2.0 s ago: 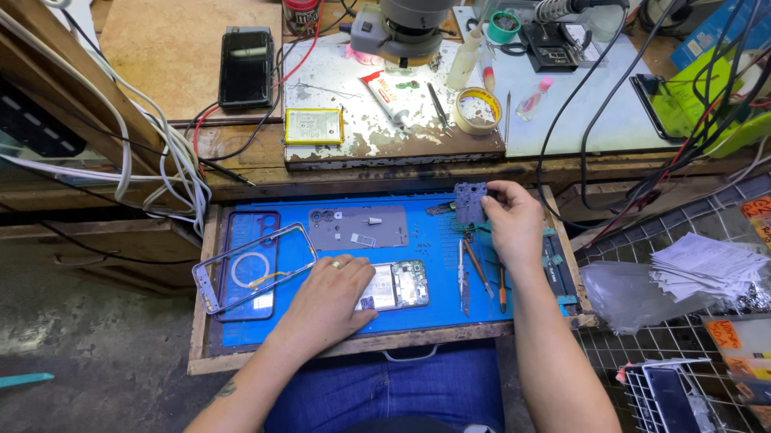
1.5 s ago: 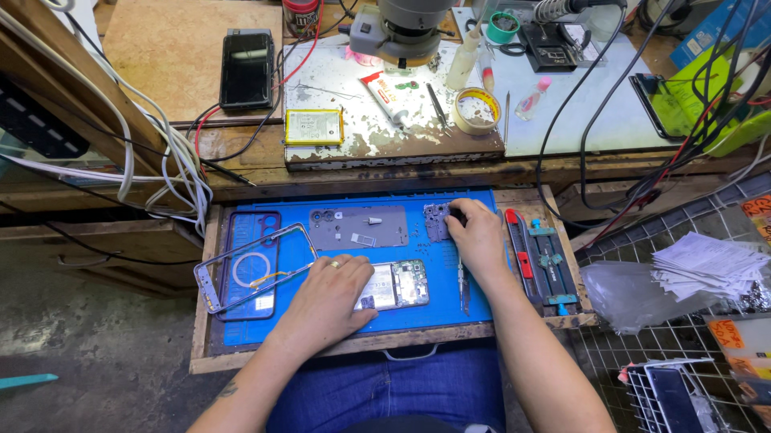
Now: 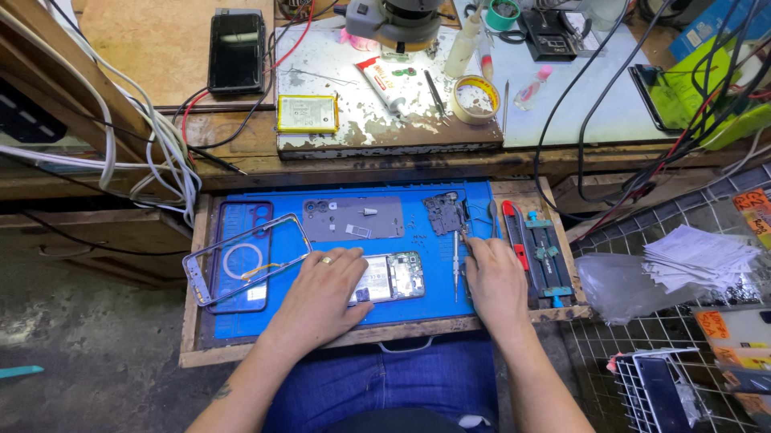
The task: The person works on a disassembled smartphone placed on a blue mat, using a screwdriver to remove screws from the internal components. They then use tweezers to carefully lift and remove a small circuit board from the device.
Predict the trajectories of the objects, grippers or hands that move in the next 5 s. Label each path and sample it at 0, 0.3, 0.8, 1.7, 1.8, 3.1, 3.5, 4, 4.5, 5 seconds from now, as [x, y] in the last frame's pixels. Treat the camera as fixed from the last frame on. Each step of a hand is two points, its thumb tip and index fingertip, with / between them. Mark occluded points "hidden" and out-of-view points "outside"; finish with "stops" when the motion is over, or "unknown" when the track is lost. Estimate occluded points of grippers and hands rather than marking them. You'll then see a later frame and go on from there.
brown-handled tweezers: [470, 244] [482, 256] [479, 262] [474, 272] stops
left hand: [370, 306]/[362, 267] [368, 308]/[360, 260] [341, 310]/[335, 262] [341, 313]/[340, 257] [336, 318]/[334, 256] [356, 309]/[361, 252] [356, 309]/[356, 251] [355, 311]/[355, 252] [354, 306]/[358, 265] [360, 306]/[351, 303]
right hand: [468, 259]/[472, 240] [485, 262]/[483, 243] [445, 265]/[454, 245] [410, 312]/[393, 295] [411, 312]/[394, 294] [403, 321]/[395, 300] [370, 300]/[366, 292] [367, 293]/[365, 287] [370, 302]/[372, 299] [369, 313]/[366, 291]

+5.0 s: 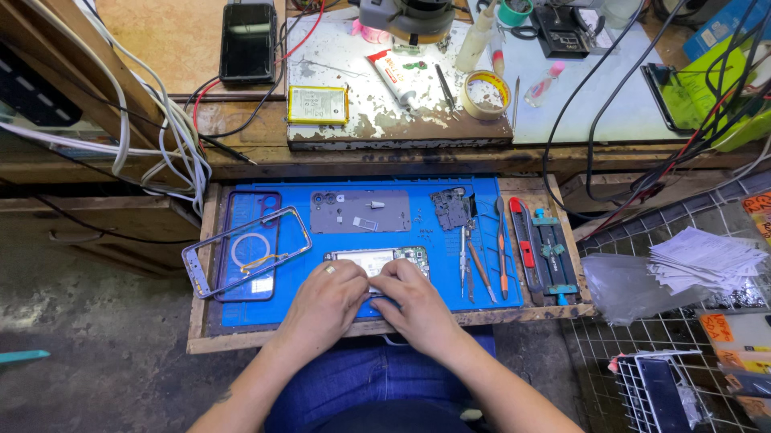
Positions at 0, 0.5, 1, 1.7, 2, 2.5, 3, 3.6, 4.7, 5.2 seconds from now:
opened smartphone body: [376, 269] [376, 269] [376, 269] [376, 269] [376, 269] [376, 269] [376, 269] [376, 269] [403, 259] [405, 255]
silver phone battery: [367, 266] [367, 266] [361, 264] [362, 240] [415, 222] [439, 327] [438, 314] [394, 130] [397, 117] [397, 117]
left hand: [367, 298]/[358, 294] [359, 295]/[359, 293] [359, 290]/[363, 281] [361, 277]/[319, 218] [373, 302]/[360, 257] [375, 300]/[366, 257] [375, 299]/[368, 254] [375, 302]/[370, 254] [393, 294]/[382, 239] [370, 202]/[430, 220]
right hand: [376, 305]/[373, 283] [377, 289]/[375, 283] [378, 284]/[375, 279] [381, 229]/[376, 224] [452, 214]/[446, 206] [460, 342]/[461, 334] [467, 312]/[463, 305] [406, 151]/[401, 145] [441, 252]/[437, 222] [423, 205]/[413, 182]

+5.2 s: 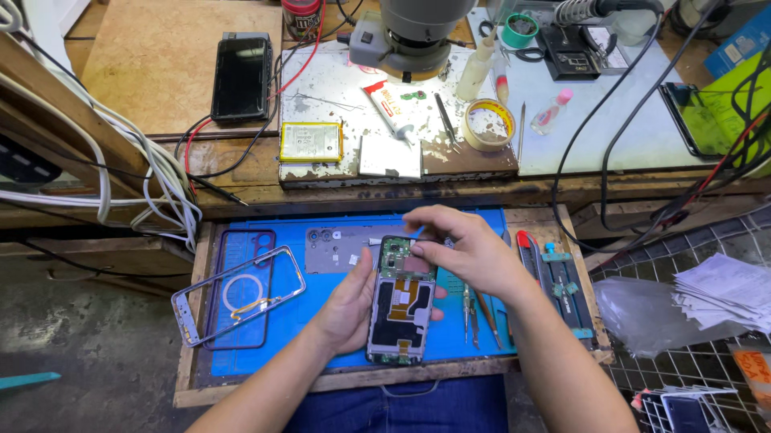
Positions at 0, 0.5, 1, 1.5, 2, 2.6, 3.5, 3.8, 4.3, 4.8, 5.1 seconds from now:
opened smartphone body: [401, 301] [383, 269] [385, 273] [379, 268] [377, 269] [381, 276] [383, 285] [378, 289] [390, 315] [390, 315] [383, 313]
left hand: [362, 247]/[428, 263] [340, 234]/[400, 233] [343, 238]/[394, 237] [339, 236]/[388, 234] [338, 235]/[385, 234] [345, 249]/[392, 243] [356, 253]/[402, 255] [361, 244]/[399, 261] [381, 352]/[388, 280] [380, 342]/[381, 285] [372, 345]/[362, 268]
right hand: [419, 248]/[409, 222] [423, 254]/[418, 239] [403, 264]/[403, 245] [406, 263]/[407, 246] [401, 266]/[399, 250] [394, 266]/[391, 251] [386, 273]/[388, 261] [398, 278]/[386, 253] [428, 317]/[425, 288] [423, 321]/[424, 293] [410, 330]/[410, 298]

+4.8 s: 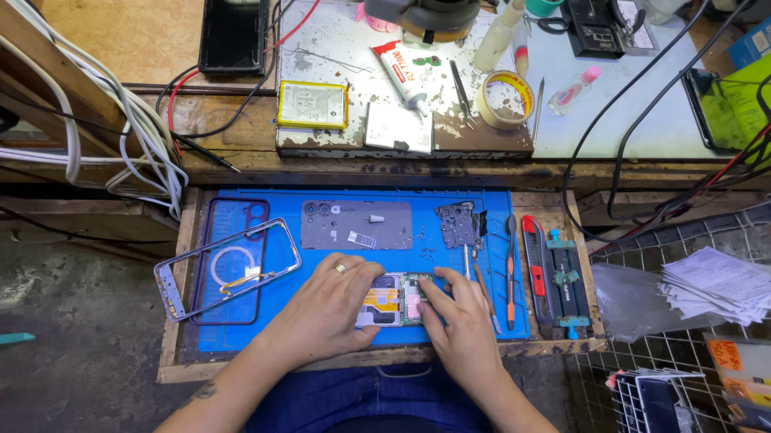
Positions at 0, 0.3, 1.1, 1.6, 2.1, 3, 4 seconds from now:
left hand: [374, 329]/[378, 271] [366, 333]/[359, 252] [329, 336]/[317, 265] [333, 330]/[322, 263] [331, 334]/[318, 270] [330, 333]/[310, 277] [329, 337]/[312, 278]
right hand: [420, 308]/[423, 279] [406, 316]/[408, 284] [426, 308]/[430, 280] [565, 294]/[577, 278] [576, 294]/[585, 279] [647, 317]/[645, 312] [635, 289]/[642, 281]

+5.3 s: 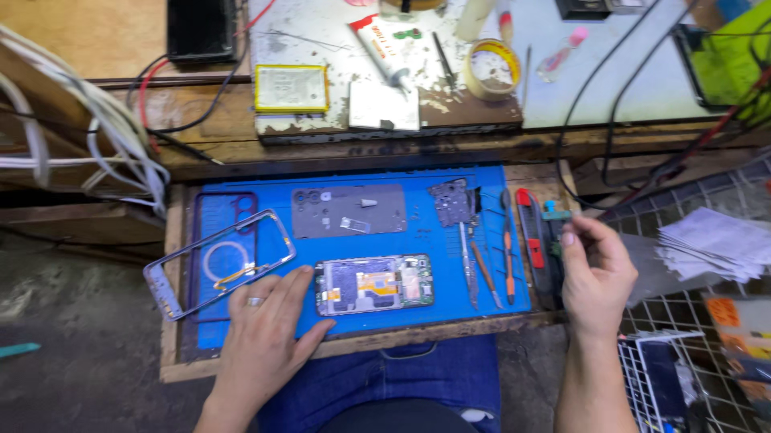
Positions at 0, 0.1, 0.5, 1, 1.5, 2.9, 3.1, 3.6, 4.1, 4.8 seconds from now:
left hand: [329, 326]/[304, 269] [326, 327]/[301, 269] [318, 335]/[307, 265] [320, 333]/[297, 253] [322, 332]/[291, 249] [320, 330]/[301, 267] [317, 335]/[293, 271] [328, 351]/[311, 310] [340, 349]/[322, 307] [322, 330]/[304, 262]
right hand: [568, 235]/[575, 219] [529, 250]/[532, 229] [383, 350]/[365, 325] [323, 319]/[327, 315] [322, 315]/[318, 313] [346, 308]/[335, 302] [344, 312]/[315, 307] [352, 303]/[321, 296] [473, 229]/[472, 213] [479, 275]/[488, 246]

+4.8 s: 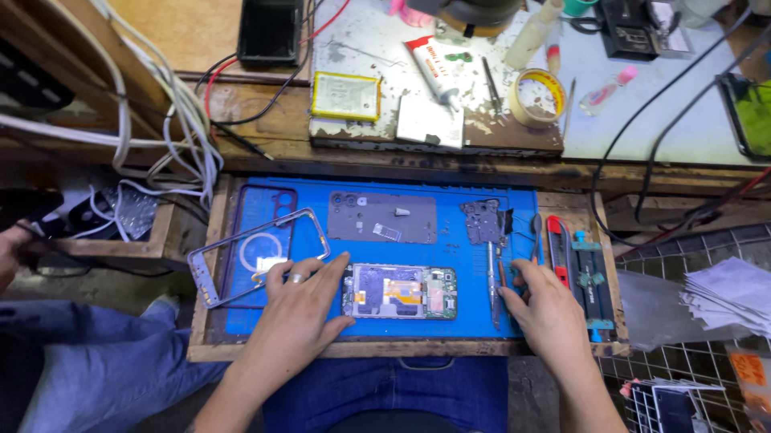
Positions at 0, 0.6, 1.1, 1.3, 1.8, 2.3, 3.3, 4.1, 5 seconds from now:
brown-handled tweezers: [519, 284] [438, 250] [371, 255] [371, 252] [370, 252] [368, 251] [352, 250] [351, 254] [341, 273]
right hand: [504, 292]/[516, 266] [450, 243]/[450, 238] [379, 241]/[382, 241] [373, 241]/[379, 240] [370, 242]/[372, 239] [369, 244]/[372, 243] [353, 244]/[361, 234] [356, 249]/[363, 241] [349, 288]/[353, 279]

